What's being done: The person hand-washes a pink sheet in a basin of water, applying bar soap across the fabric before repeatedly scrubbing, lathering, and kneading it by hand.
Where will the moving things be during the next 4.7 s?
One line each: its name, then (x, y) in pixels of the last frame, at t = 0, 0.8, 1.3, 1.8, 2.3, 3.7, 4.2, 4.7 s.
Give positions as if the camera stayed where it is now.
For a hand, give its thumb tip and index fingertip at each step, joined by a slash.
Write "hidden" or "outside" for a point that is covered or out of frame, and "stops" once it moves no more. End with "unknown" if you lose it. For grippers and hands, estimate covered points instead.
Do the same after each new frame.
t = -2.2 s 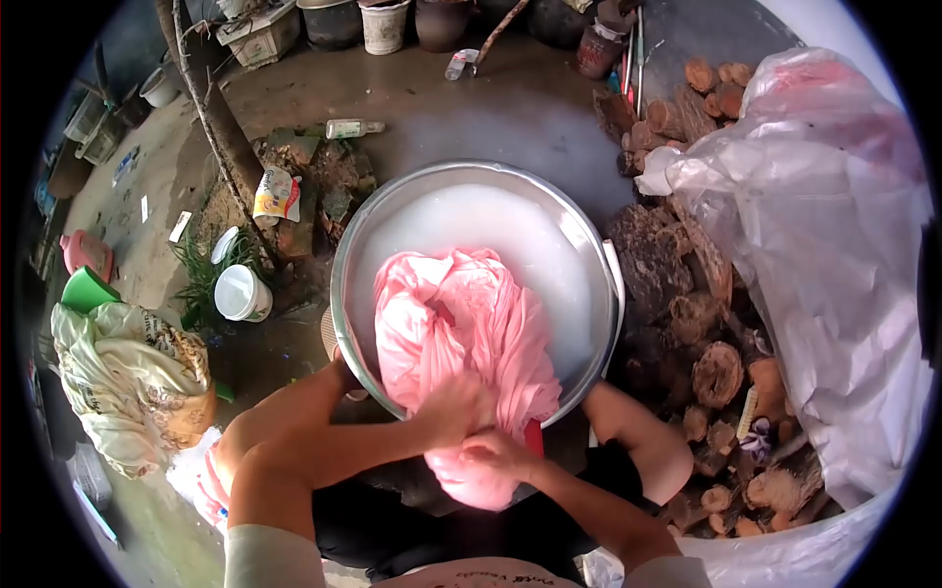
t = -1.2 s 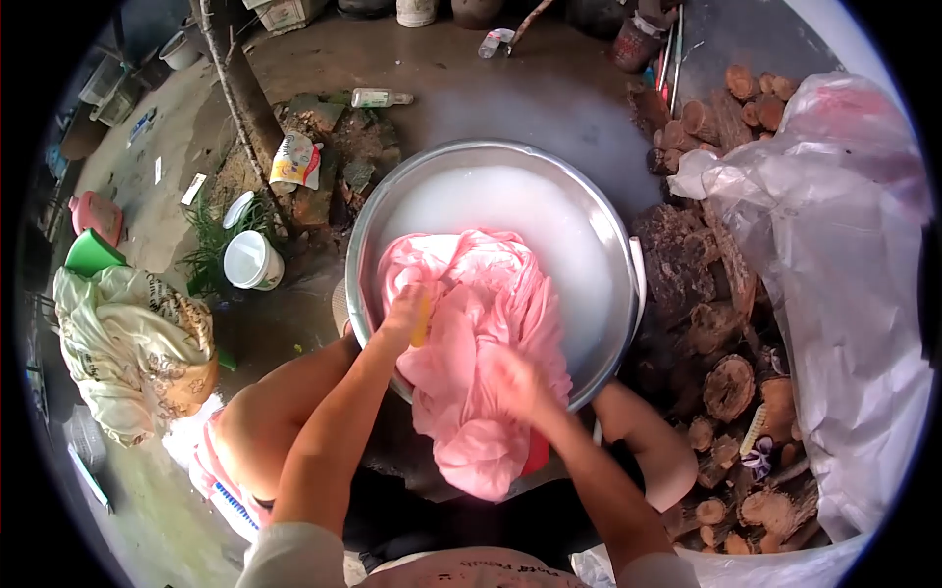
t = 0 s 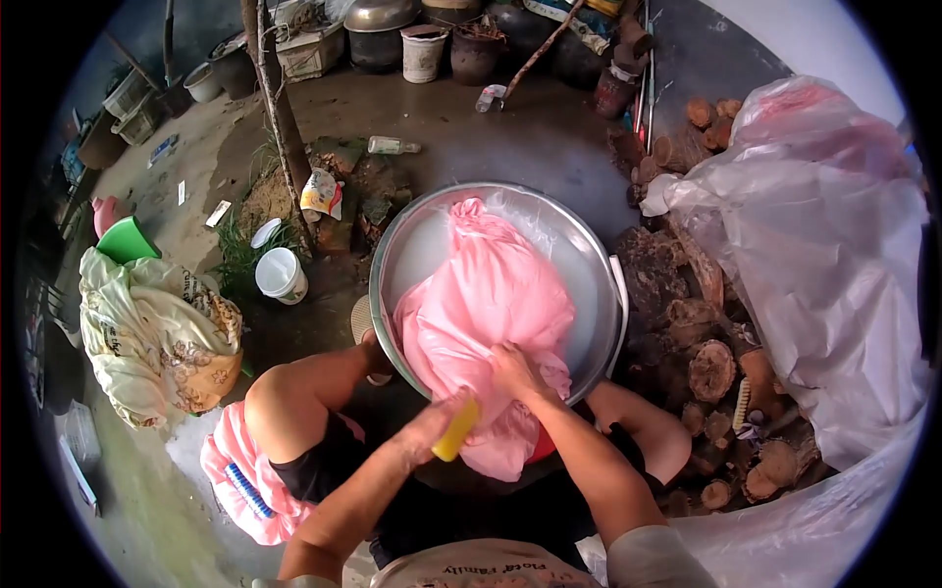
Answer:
yellow soap bar: (455, 428) hidden hidden hidden (464, 294) hidden hidden hidden
left hand: (464, 388)/(478, 411) (481, 298)/(477, 290) (521, 300)/(523, 291) (486, 300)/(484, 293) (476, 265)/(487, 278) (513, 345)/(515, 340) (491, 340)/(499, 326) (471, 345)/(478, 345)
right hand: (489, 360)/(494, 350) (511, 390)/(515, 401) (504, 391)/(512, 397) (495, 387)/(502, 393) (473, 353)/(466, 349) (459, 429)/(460, 415) (455, 423)/(456, 409) (527, 325)/(534, 323)

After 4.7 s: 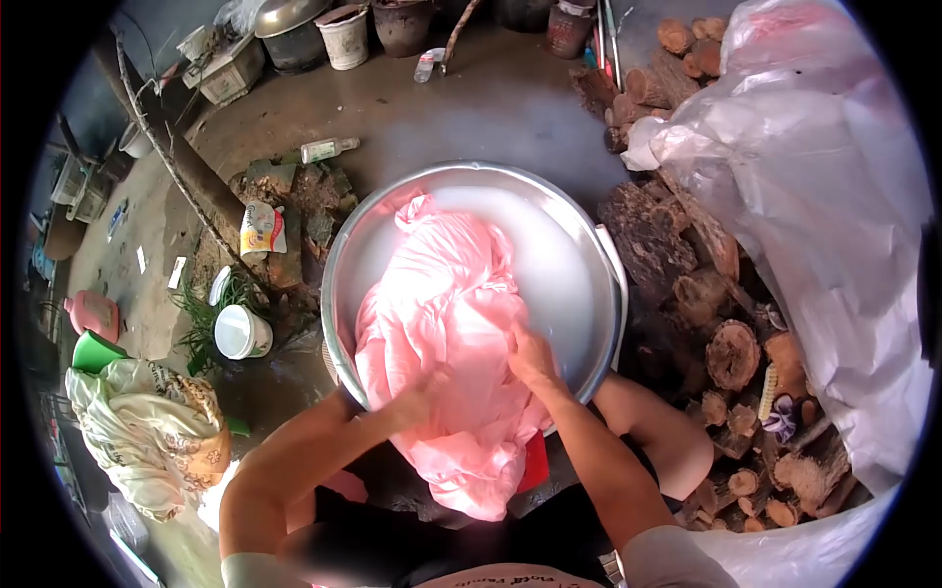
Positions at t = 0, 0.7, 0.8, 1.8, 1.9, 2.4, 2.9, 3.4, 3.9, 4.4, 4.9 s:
wet pink sheet: (449, 350) (463, 352) (455, 340) (442, 333) (436, 337) (438, 355) (434, 347) (433, 338) (432, 335) (428, 379) (431, 378)
yellow soap bar: hidden hidden hidden hidden hidden (391, 348) (463, 360) (474, 388) (488, 420) (503, 455) (473, 437)
left hand: (443, 379)/(453, 376) (475, 339)/(474, 321) (489, 373)/(493, 354) (468, 389)/(476, 372) (458, 433)/(470, 415) (389, 316)/(409, 316) (460, 377)/(466, 359) (473, 373)/(480, 361) (444, 369)/(449, 352) (498, 438)/(500, 417) (467, 426)/(474, 404)
right hand: (506, 340)/(514, 335) (443, 485)/(441, 475) (442, 484)/(440, 474) (431, 469)/(429, 458) (443, 417)/(444, 412) (434, 339)/(436, 328) (473, 478)/(466, 475) (469, 470)/(465, 472) (459, 295)/(465, 292) (468, 489)/(472, 491) (475, 479)/(489, 487)

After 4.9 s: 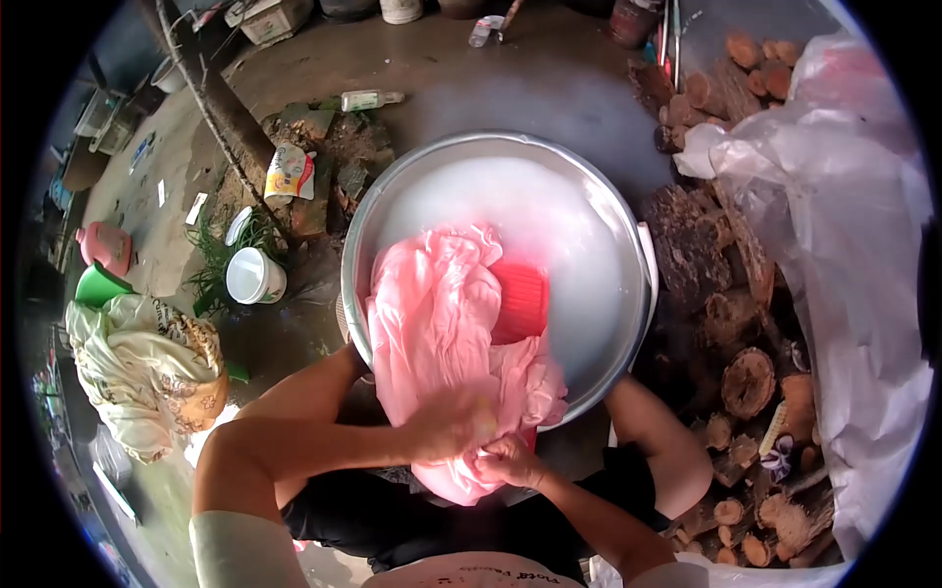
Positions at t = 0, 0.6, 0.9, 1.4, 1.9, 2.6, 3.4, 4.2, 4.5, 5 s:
wet pink sheet: (449, 353) (451, 366) (494, 343) (488, 344) (482, 340) (486, 352) (478, 351) (463, 341) stops
yellow soap bar: (483, 422) (489, 416) (491, 413) (496, 408) (516, 395) hidden hidden (498, 399) (545, 400) (568, 446)
left hand: (479, 410)/(490, 388) (430, 371)/(438, 353) (414, 317)/(425, 311) (492, 401)/(497, 388) (519, 400)/(524, 379) (498, 334)/(494, 314) (453, 339)/(453, 320) (505, 369)/(519, 372) (537, 394)/(545, 369) (566, 449)/(560, 425)
right hand: (476, 464)/(490, 475) (455, 334)/(465, 323) (650, 285)/(648, 268) (431, 487)/(422, 447) (429, 478)/(417, 444) (426, 473)/(413, 440) (426, 466)/(412, 442) (540, 411)/(532, 394) (541, 431)/(548, 399) (617, 433)/(581, 426)

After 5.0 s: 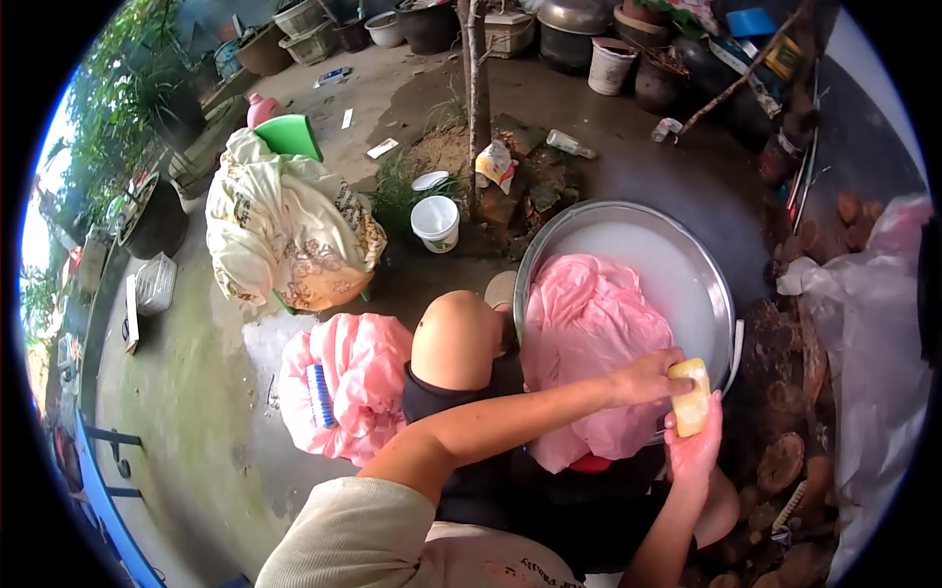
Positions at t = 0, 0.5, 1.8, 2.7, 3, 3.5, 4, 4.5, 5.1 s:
wet pink sheet: (593, 345) (604, 355) (597, 371) (580, 367) (584, 375) (596, 369) (582, 353) (578, 350) (600, 365)
yellow soap bar: (689, 397) (760, 449) (674, 557) hidden hidden hidden hidden hidden hidden
left hand: (695, 387)/(688, 380) (727, 386)/(725, 387) (702, 388)/(701, 390) (578, 360)/(578, 338) (610, 331)/(614, 310) (677, 277)/(678, 281) (708, 335)/(692, 334) (699, 330)/(689, 330) (697, 259)/(684, 275)
right hand: (722, 393)/(697, 389) (772, 474)/(769, 458) (673, 559)/(668, 560) (630, 345)/(634, 347) (651, 342)/(649, 341) (712, 325)/(696, 329) (701, 313)/(688, 312) (696, 303)/(686, 300) (709, 292)/(697, 292)

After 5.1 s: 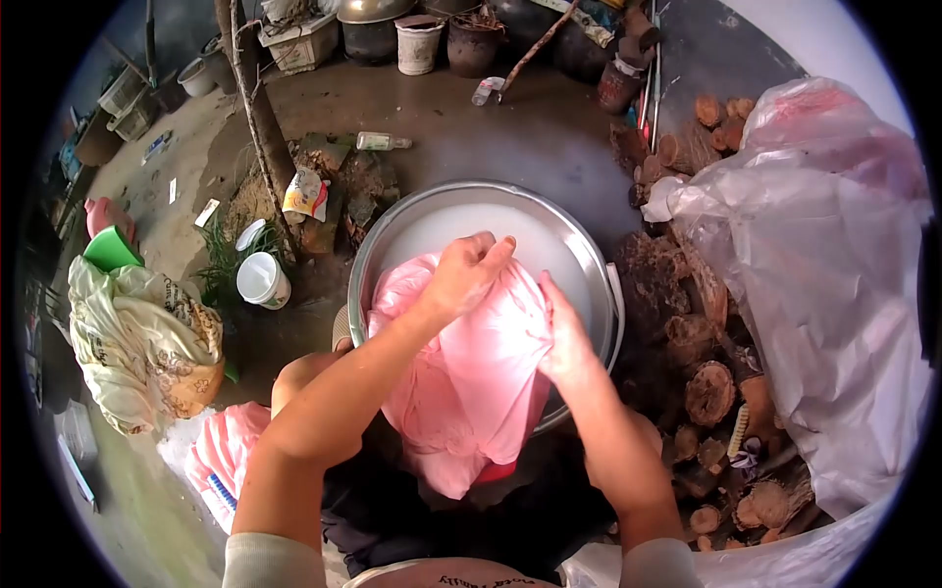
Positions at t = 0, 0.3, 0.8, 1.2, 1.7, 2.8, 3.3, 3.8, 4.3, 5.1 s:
wet pink sheet: (468, 367) (467, 363) (460, 363) (461, 364) (444, 354) (449, 374) (450, 374) (468, 371) (485, 360) (458, 372)
left hand: (509, 247)/(500, 268) (503, 268)/(506, 283) (483, 256)/(489, 268) (487, 259)/(488, 278) (549, 317)/(531, 305) (532, 302)/(522, 309) (552, 328)/(539, 336) (511, 232)/(506, 269) (504, 264)/(504, 274) (535, 293)/(529, 299)
right hand: (539, 276)/(522, 283) (529, 303)/(514, 292) (501, 314)/(490, 310) (497, 319)/(487, 316) (543, 269)/(538, 295) (534, 291)/(527, 307) (546, 293)/(539, 312) (528, 284)/(509, 292) (606, 276)/(601, 281) (537, 302)/(525, 309)

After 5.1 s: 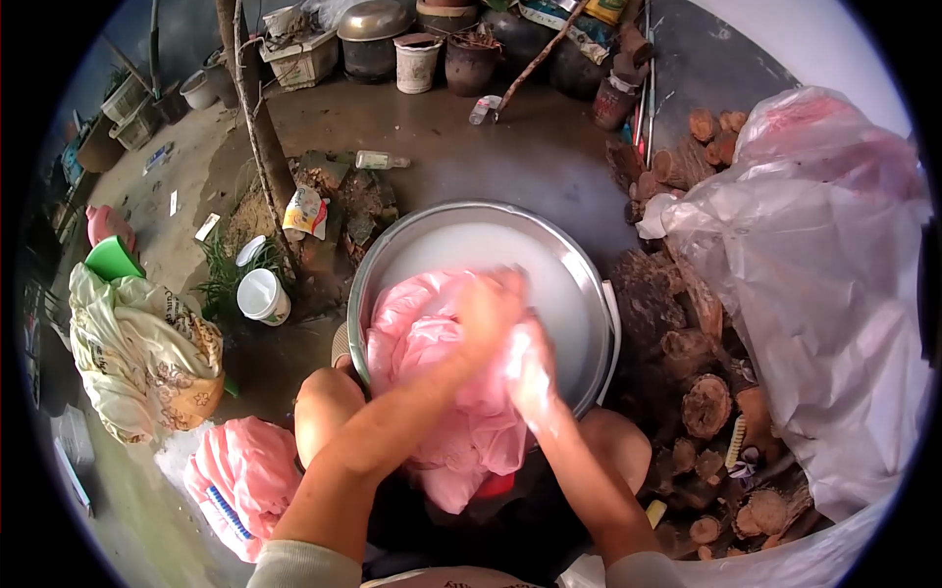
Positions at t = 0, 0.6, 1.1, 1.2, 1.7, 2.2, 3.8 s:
wet pink sheet: (456, 390) (443, 380) (473, 378) (461, 369) (446, 371) (452, 391) (440, 386)
left hand: (531, 312)/(525, 318) (536, 325)/(523, 330) (494, 257)/(496, 253) (449, 212)/(456, 210) (540, 327)/(527, 313) (537, 321)/(511, 320) (544, 348)/(535, 317)
right hand: (533, 321)/(521, 328) (537, 313)/(530, 324) (501, 336)/(504, 311) (509, 335)/(500, 320) (544, 302)/(528, 319) (531, 314)/(516, 314) (541, 315)/(534, 317)

